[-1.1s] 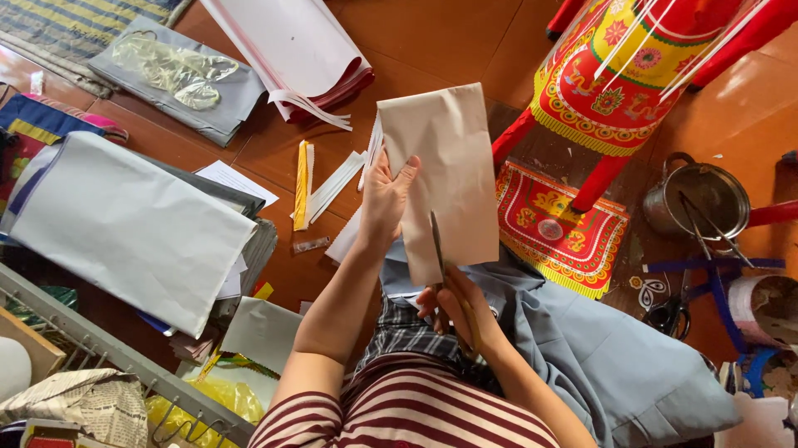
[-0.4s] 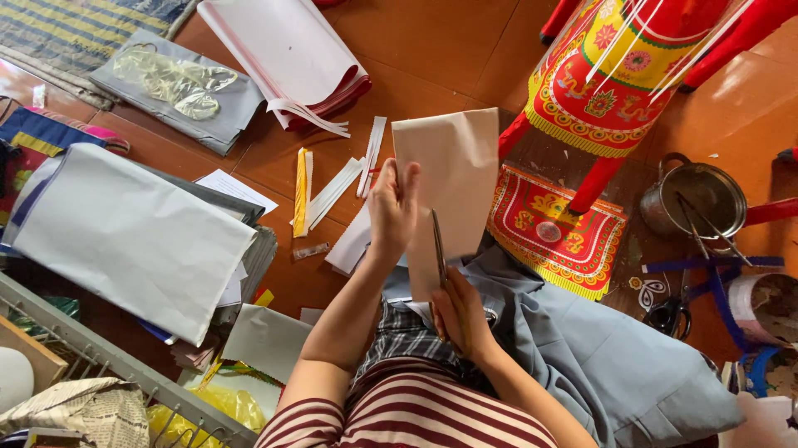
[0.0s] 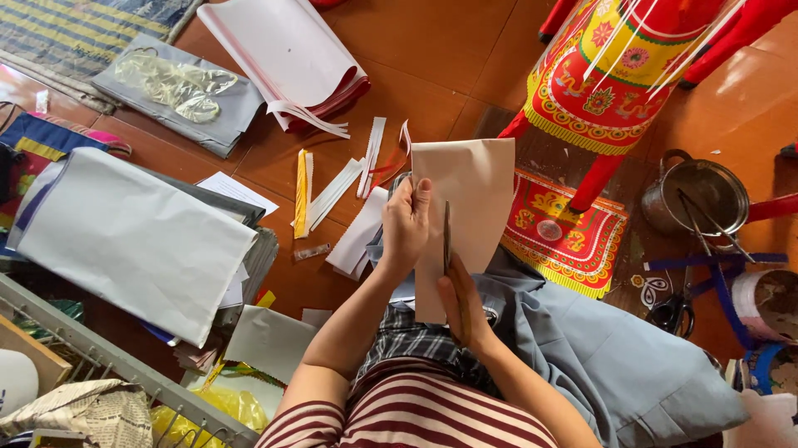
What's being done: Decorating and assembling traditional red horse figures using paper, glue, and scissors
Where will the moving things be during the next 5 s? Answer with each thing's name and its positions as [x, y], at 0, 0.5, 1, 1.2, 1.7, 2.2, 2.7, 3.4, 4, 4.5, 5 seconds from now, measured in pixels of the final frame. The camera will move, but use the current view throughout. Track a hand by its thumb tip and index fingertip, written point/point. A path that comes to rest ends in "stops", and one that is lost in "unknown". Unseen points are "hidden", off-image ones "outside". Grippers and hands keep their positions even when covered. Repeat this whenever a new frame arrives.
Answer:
gold-handled scissors: [448, 255] [451, 248] [444, 253] [445, 240] [441, 234] [449, 228] [443, 227] [487, 253] [498, 255] [469, 238] [465, 233]
folded white paper sheet: [464, 212] [470, 221] [465, 220] [469, 224] [462, 229] [467, 216] [466, 218] [414, 216] [258, 227] [185, 245] [185, 245]
white paper strip: hidden hidden hidden hidden hidden hidden [427, 258] [472, 263] [474, 261] [451, 258] [435, 241]
left hand: [424, 183]/[421, 203] [427, 198]/[425, 222] [426, 170]/[425, 191] [425, 178]/[423, 198] [422, 182]/[422, 203] [410, 186]/[447, 213] [422, 201]/[447, 213] [398, 201]/[390, 177] [250, 223]/[211, 211] [253, 219]/[254, 208] [435, 247]/[432, 242]
right hand: [430, 277]/[431, 248] [433, 269]/[443, 239] [430, 274]/[426, 252] [430, 269]/[427, 245] [437, 263]/[436, 240] [439, 237]/[429, 233] [401, 252]/[409, 225] [456, 255]/[457, 256] [473, 252]/[474, 265] [453, 255]/[444, 262] [432, 253]/[444, 231]

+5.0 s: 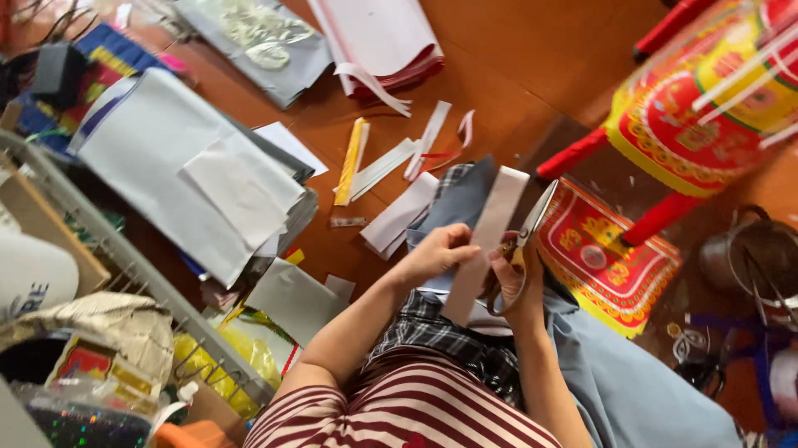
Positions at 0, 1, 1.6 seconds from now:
gold-handled scissors: [520, 245] [475, 296] [469, 290]
white paper strip: [485, 245] [458, 245] [449, 245]
left hand: [483, 251]/[480, 245] [451, 253]/[449, 267] [443, 253]/[439, 264]
right hand: [481, 256]/[497, 237] [458, 306]/[458, 284] [455, 296]/[455, 281]

